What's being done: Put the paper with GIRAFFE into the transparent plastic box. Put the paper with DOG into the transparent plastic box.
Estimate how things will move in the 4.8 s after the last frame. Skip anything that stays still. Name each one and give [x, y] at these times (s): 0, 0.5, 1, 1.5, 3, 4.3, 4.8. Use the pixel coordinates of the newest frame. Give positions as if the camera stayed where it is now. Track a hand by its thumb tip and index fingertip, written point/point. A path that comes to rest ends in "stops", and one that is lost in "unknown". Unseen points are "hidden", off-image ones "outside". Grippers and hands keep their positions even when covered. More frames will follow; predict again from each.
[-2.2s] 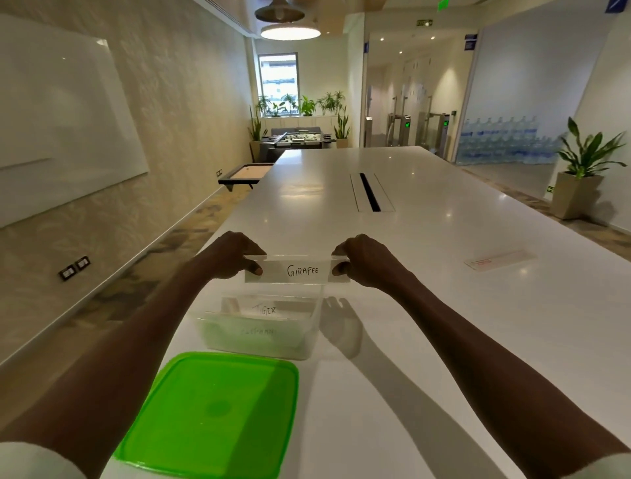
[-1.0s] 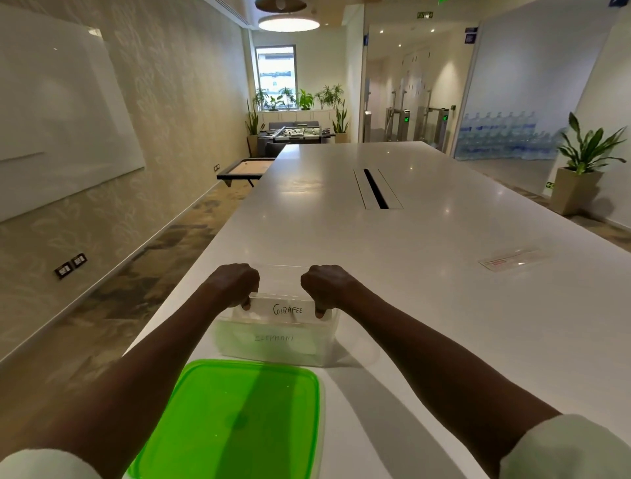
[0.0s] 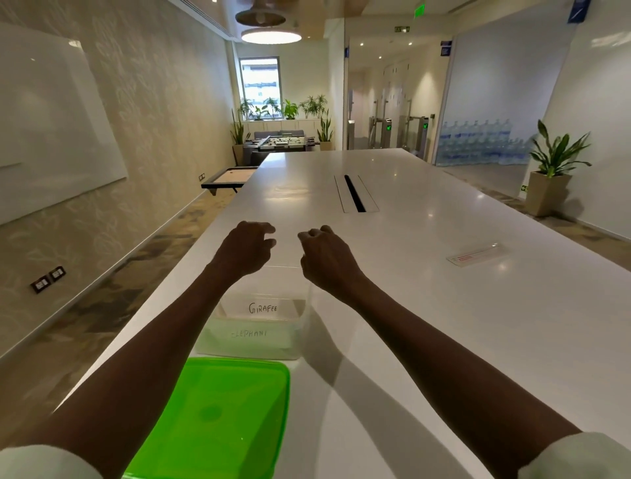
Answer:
paper label reading DOG: [478, 255] [478, 255] [478, 255] [478, 255] [484, 257] [467, 277] [466, 276]
left hand: [272, 240]/[273, 230] [346, 232]/[340, 220] [406, 243]/[402, 239] [451, 261]/[444, 260] [452, 268]/[456, 257] [435, 266]/[430, 261] [448, 279]/[441, 261]
right hand: [313, 251]/[306, 245] [405, 253]/[399, 239] [485, 262]/[480, 253] [532, 276]/[529, 266] [524, 265]/[519, 250] [507, 265]/[510, 266] [510, 279]/[500, 266]

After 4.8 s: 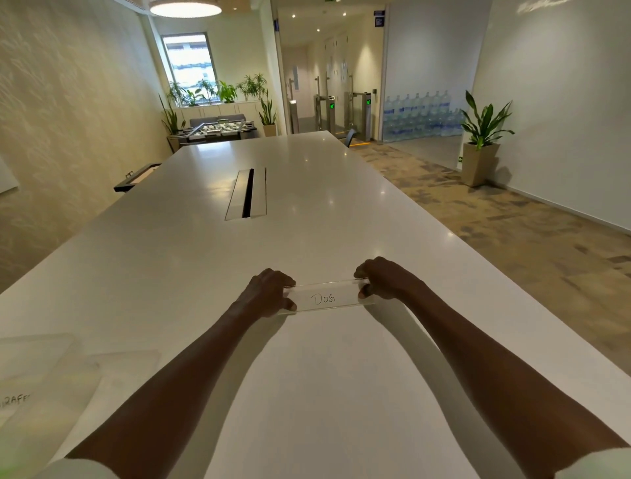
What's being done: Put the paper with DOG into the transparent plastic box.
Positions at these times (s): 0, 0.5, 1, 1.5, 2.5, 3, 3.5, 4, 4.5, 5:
paper label reading DOG: [323, 296] [324, 295] [296, 282] [211, 283] outside outside outside outside outside outside
left hand: [293, 307]/[292, 284] [289, 305]/[292, 292] [260, 290]/[260, 278] [168, 294]/[175, 267] outside outside outside outside outside outside
right hand: [364, 297]/[359, 280] [366, 298]/[358, 285] [341, 284]/[340, 272] [261, 283]/[265, 265] outside/[22, 342] outside/[17, 375] outside/[21, 399] [9, 417]/[16, 416] outside/[8, 389] [44, 352]/[64, 364]

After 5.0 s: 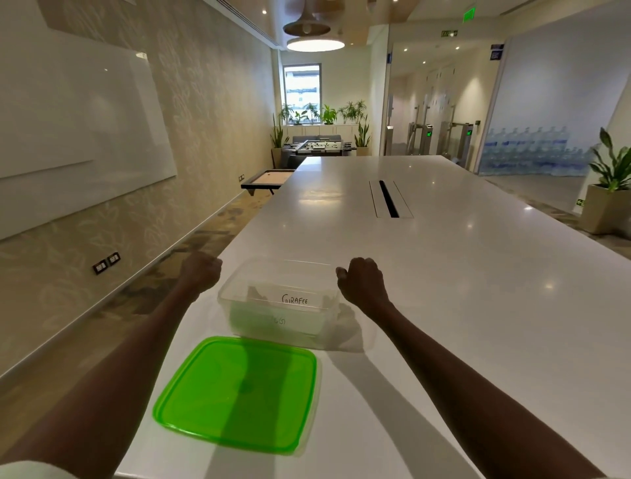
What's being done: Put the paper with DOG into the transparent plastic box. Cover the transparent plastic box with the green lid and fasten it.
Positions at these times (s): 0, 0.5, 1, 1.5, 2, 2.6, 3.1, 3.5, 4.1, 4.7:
paper label reading GIRAFFE: [289, 299] [289, 299] [319, 287] [409, 296] [423, 301] [423, 301] [423, 301] [423, 301] [423, 301] hidden
paper label reading DOG: [278, 320] [278, 320] [315, 309] [415, 319] [432, 325] stops
transparent plastic box: [281, 306] [280, 304] [314, 294] [412, 303] [433, 307] [440, 318] stops
green plastic lid: [243, 387] [243, 387] [243, 387] [243, 387] [243, 387] [243, 387] [243, 387] [237, 387] [248, 356] [286, 256]
left hand: [213, 266]/[215, 275] [230, 277]/[229, 281] [262, 265]/[259, 266] [355, 274]/[350, 276] [372, 285]/[368, 285] [346, 280]/[341, 282] [255, 309]/[245, 305] [221, 340]/[205, 328] [204, 307]/[210, 301] [235, 217]/[237, 207]
right hand: [342, 268]/[350, 280] [338, 282]/[339, 300] [377, 272]/[377, 292] [479, 280]/[493, 296] [490, 287]/[500, 299] [484, 258]/[493, 261] [357, 291]/[355, 294] [306, 355]/[324, 354] [317, 321]/[324, 322] [366, 249]/[358, 256]

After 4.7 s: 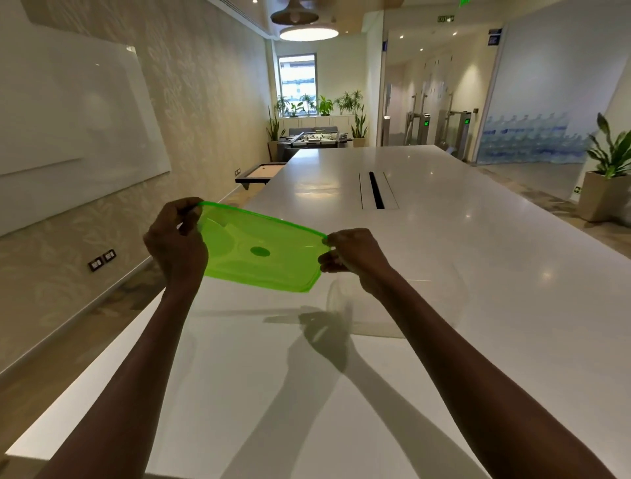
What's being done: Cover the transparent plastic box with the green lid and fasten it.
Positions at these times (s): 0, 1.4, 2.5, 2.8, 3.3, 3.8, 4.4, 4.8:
green plastic lid: [259, 250] [403, 266] [409, 272] stops
left hand: [195, 212]/[197, 202] [349, 278]/[333, 269] [351, 285]/[338, 282] [352, 287]/[337, 283] [345, 293]/[341, 293] [345, 288]/[341, 288] [380, 271]/[389, 251] [383, 280]/[411, 260]
right hand: [330, 241]/[323, 248] [456, 275]/[459, 270] [459, 291]/[474, 300] [461, 295]/[474, 300] [460, 296]/[462, 304] [456, 287]/[461, 295] [437, 254]/[444, 260] [437, 260]/[443, 261]

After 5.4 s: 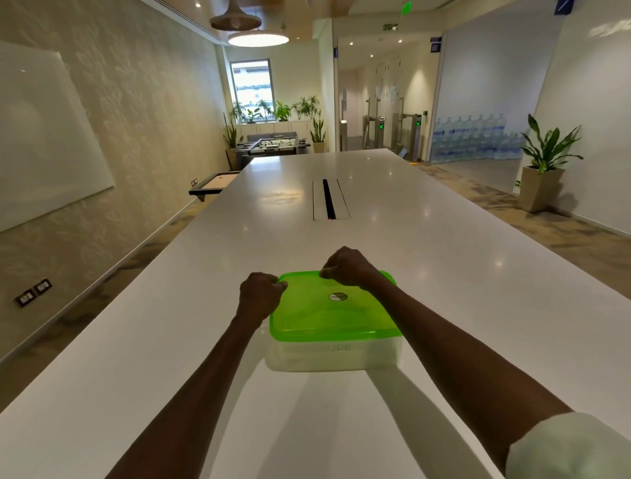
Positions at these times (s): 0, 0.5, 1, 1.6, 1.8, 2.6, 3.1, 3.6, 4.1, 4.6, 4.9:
transparent plastic box: [335, 346] [335, 346] [334, 347] [334, 347] [336, 346] [350, 352] [343, 352] stops
left hand: [287, 282]/[279, 282] [288, 279]/[284, 286] [286, 277]/[278, 286] [288, 281]/[281, 289] [286, 283]/[283, 293] [276, 319]/[270, 330] [281, 317]/[260, 310] [408, 344]/[406, 308] [405, 342]/[399, 306] [386, 289]/[383, 271] [386, 294]/[382, 275]
right hand: [320, 271]/[326, 272] [285, 268]/[300, 276] [286, 262]/[305, 269] [285, 274]/[305, 275] [285, 279]/[296, 274] [295, 357]/[287, 330] [305, 353]/[304, 325] [398, 321]/[416, 341] [397, 322]/[407, 332] [388, 275]/[393, 283] [379, 274]/[386, 278]

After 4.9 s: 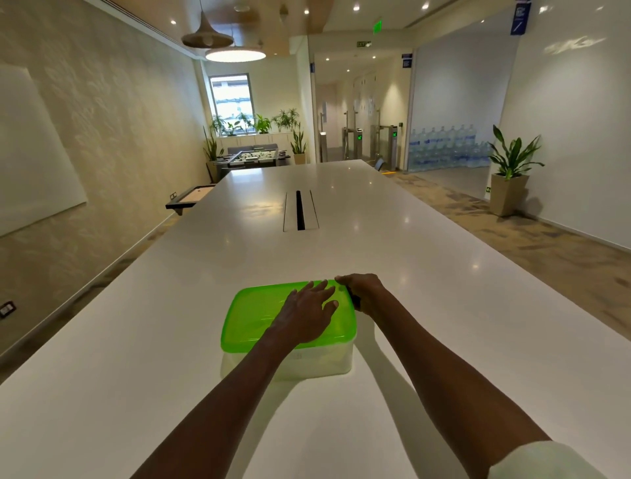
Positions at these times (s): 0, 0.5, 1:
left hand: [336, 301]/[334, 283] [335, 299]/[333, 283] [280, 298]/[269, 282]
right hand: [332, 283]/[339, 286] [334, 279]/[344, 287] [297, 297]/[318, 278]

